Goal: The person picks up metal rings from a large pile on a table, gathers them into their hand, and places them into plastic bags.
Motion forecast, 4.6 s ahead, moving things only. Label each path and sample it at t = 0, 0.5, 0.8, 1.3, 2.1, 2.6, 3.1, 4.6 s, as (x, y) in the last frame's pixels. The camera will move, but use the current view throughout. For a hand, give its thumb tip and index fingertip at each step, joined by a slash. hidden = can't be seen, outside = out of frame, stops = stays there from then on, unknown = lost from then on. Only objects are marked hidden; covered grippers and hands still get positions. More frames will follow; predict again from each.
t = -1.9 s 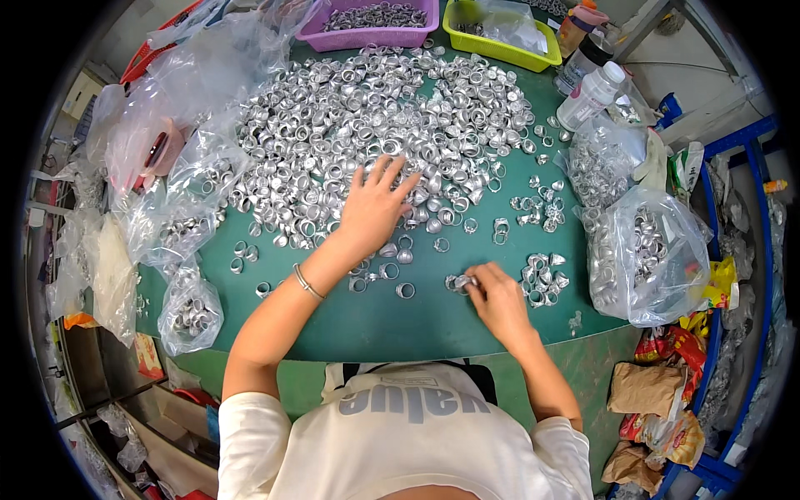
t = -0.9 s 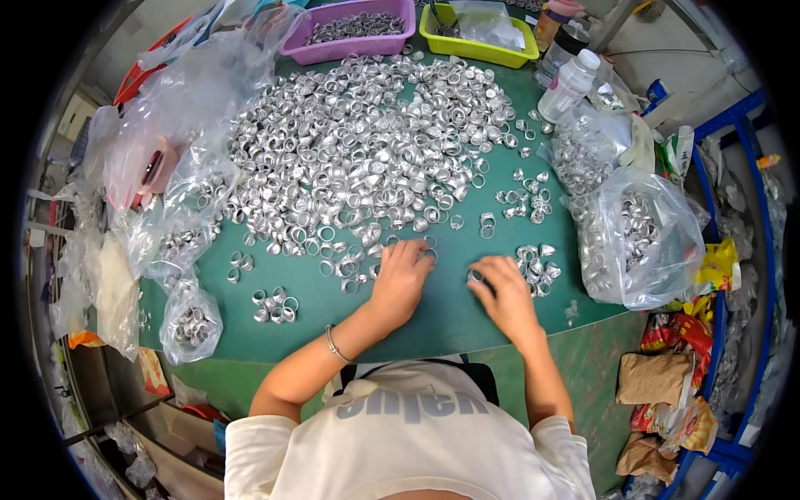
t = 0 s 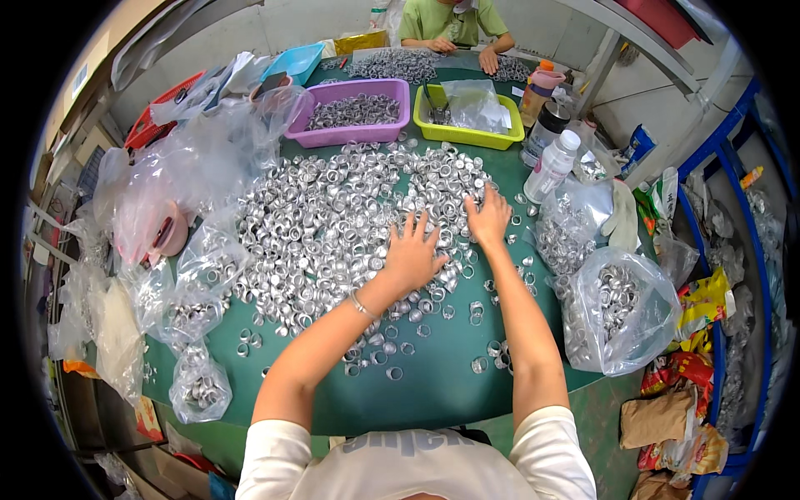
silver ring: hidden hidden (488, 218) (469, 258) (436, 353) (481, 349) hidden hidden
silver ring: hidden hidden hidden hidden (408, 353) (474, 364) (467, 365) hidden
left hand: (444, 257)/(435, 227) (402, 298)/(409, 272) (378, 316)/(392, 295) (374, 329)/(379, 308) (414, 363)/(407, 348) (463, 383)/(466, 363) (407, 320)/(403, 312) (331, 395)/(331, 383)
right hand: (467, 198)/(489, 183) (416, 273)/(421, 255) (476, 220)/(483, 207) (465, 267)/(469, 250) (430, 365)/(437, 341) (474, 354)/(475, 340) (439, 310)/(440, 314) (348, 386)/(346, 380)

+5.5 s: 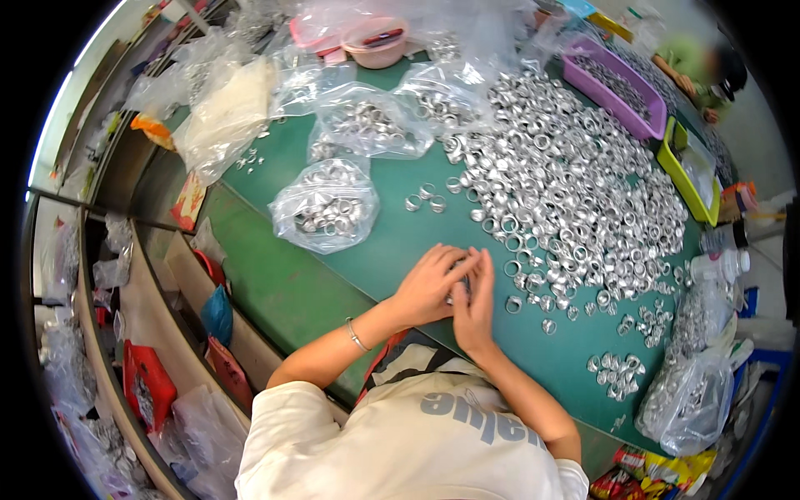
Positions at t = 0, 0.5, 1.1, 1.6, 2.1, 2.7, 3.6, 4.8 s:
handful of silver rings: (458, 272) (467, 277) (432, 275) (433, 275) (433, 271) (436, 278) (409, 265) (441, 303)
left hand: (461, 301)/(475, 257) (465, 294)/(474, 268) (435, 304)/(437, 253) (431, 300)/(429, 276) (436, 301)/(433, 263) (445, 286)/(453, 267) (426, 257)/(421, 252) (446, 271)/(464, 285)
right hand: (453, 285)/(481, 250) (482, 280)/(495, 251) (463, 291)/(461, 274) (454, 292)/(457, 284) (489, 277)/(479, 285) (482, 277)/(480, 263) (468, 260)/(471, 246) (490, 278)/(477, 271)

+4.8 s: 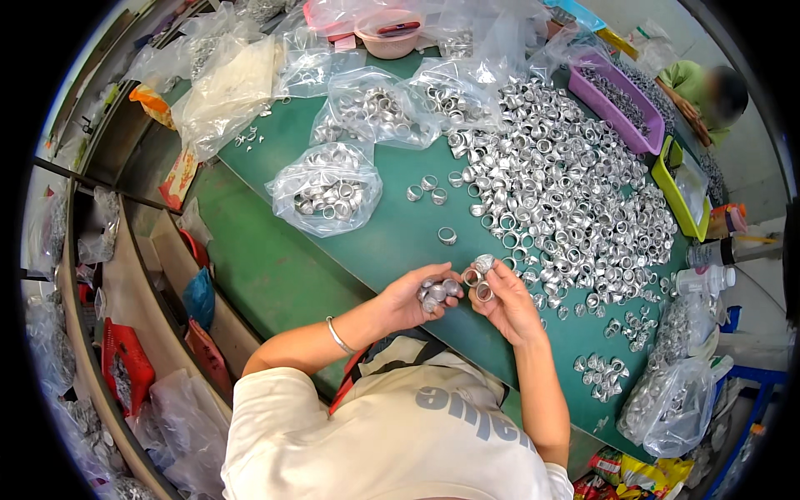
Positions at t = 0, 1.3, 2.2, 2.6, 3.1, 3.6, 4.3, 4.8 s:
handful of silver rings: (438, 294) (452, 303) (442, 307) (331, 213) (353, 277) (353, 251) (392, 139) (400, 252)
silver ring: (446, 235) (446, 235) (446, 235) (452, 240) (364, 208) hidden hidden hidden
left hand: (444, 262)/(460, 277) (438, 270)/(471, 277) (436, 280)/(460, 279) (320, 205)/(321, 189) (340, 257)/(340, 249) (340, 228)/(349, 218) (384, 121)/(395, 118) (388, 225)/(409, 217)
right hand: (488, 272)/(474, 265) (471, 308)/(467, 294) (480, 264)/(474, 258) (458, 250)/(456, 243) (370, 219)/(371, 206) (408, 232)/(407, 215) (440, 258)/(437, 249) (431, 251)/(426, 244)

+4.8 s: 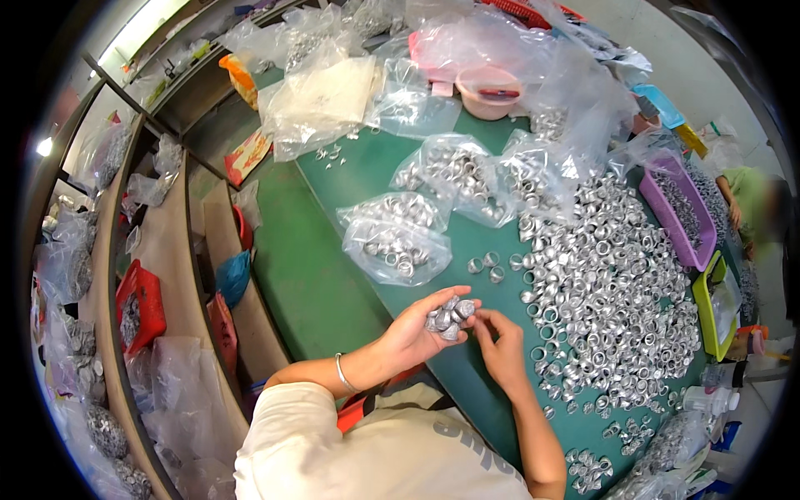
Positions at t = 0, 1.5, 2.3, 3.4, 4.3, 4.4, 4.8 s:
small clear plastic bag of rings: (396, 240) (396, 240) (396, 240) (416, 223) (413, 240) stops
handful of silver rings: (449, 317) (406, 334) (395, 244) hidden hidden hidden hidden
left hand: (446, 290)/(466, 287) (400, 314)/(409, 308) (402, 237)/(387, 214) (364, 220)/(375, 221) (384, 234)/(380, 222) (429, 288)/(439, 275) (487, 285)/(499, 267)
right hand: (475, 322)/(472, 314) (431, 260)/(432, 259) (479, 193)/(486, 175) (475, 206)/(463, 201) (461, 277)/(484, 254) (481, 316)/(494, 293) (521, 295)/(523, 289)

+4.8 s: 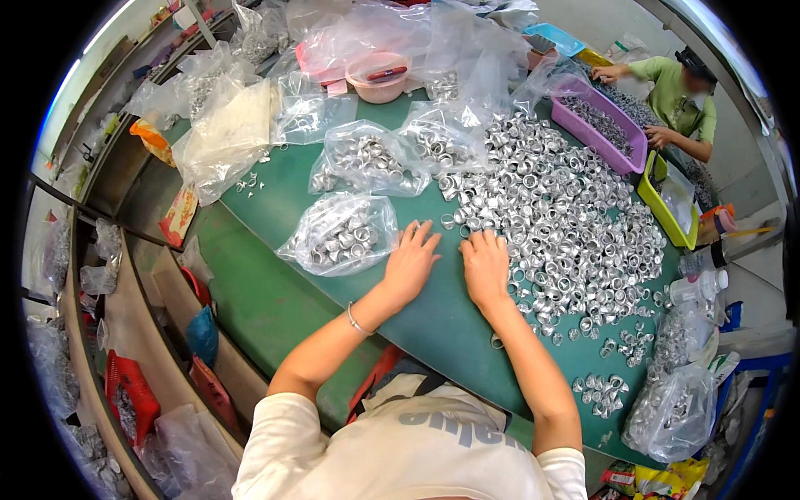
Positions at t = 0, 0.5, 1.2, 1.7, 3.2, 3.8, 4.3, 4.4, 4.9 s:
silver ring: hidden hidden hidden hidden (495, 339) (490, 338) (482, 333) (466, 331) hidden
silver ring: hidden hidden hidden hidden (464, 302) (476, 333) (458, 324) (450, 321) (446, 306)
left hand: (430, 255)/(436, 235) (417, 276)/(424, 269) (450, 290)/(453, 267) (455, 240)/(447, 242) (449, 307)/(467, 293) (459, 342)/(474, 332) (452, 339)/(471, 316) (444, 337)/(465, 310) (442, 327)/(454, 312)
right hand: (466, 252)/(465, 246) (446, 245)/(451, 244) (476, 279)/(484, 269) (490, 278)/(492, 272) (495, 342)/(505, 334) (490, 350)/(498, 325) (488, 345)/(487, 323) (473, 344)/(469, 320) (506, 353)/(514, 341)

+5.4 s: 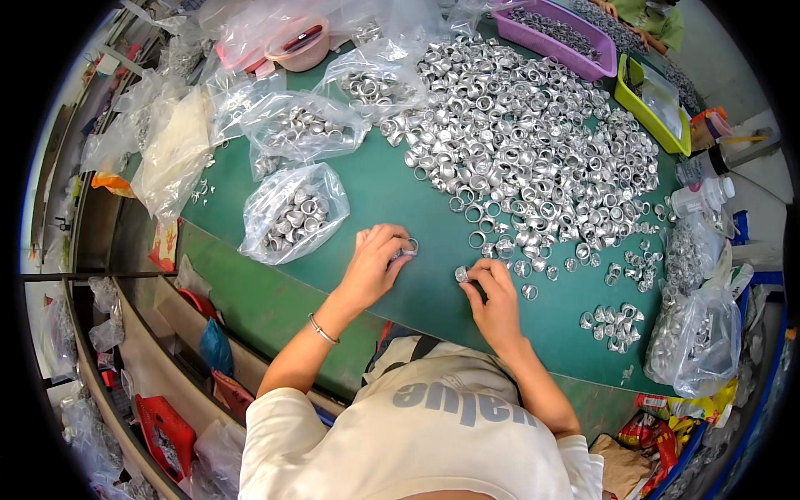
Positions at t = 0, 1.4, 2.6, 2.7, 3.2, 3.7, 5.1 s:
silver ring: (409, 246) (392, 251) (392, 251) (392, 251) hidden hidden hidden
silver ring: hidden hidden (508, 302) (489, 296) (370, 257) (388, 241) (388, 238)
silver ring: hidden (547, 272) (518, 309) (509, 308) (394, 251) hidden hidden
silver ring: hidden hidden hidden hidden hidden (507, 255) (558, 317)
left hand: (410, 264)/(410, 247) (515, 301)/(525, 267) (496, 295)/(508, 287) (478, 301)/(489, 285) (378, 268)/(381, 244) (403, 253)/(395, 231) (493, 269)/(493, 262)
right hand: (463, 286)/(468, 276) (545, 296)/(557, 277) (515, 307)/(513, 298) (512, 308)/(510, 296) (412, 260)/(407, 251) (513, 263)/(514, 251) (540, 325)/(551, 297)

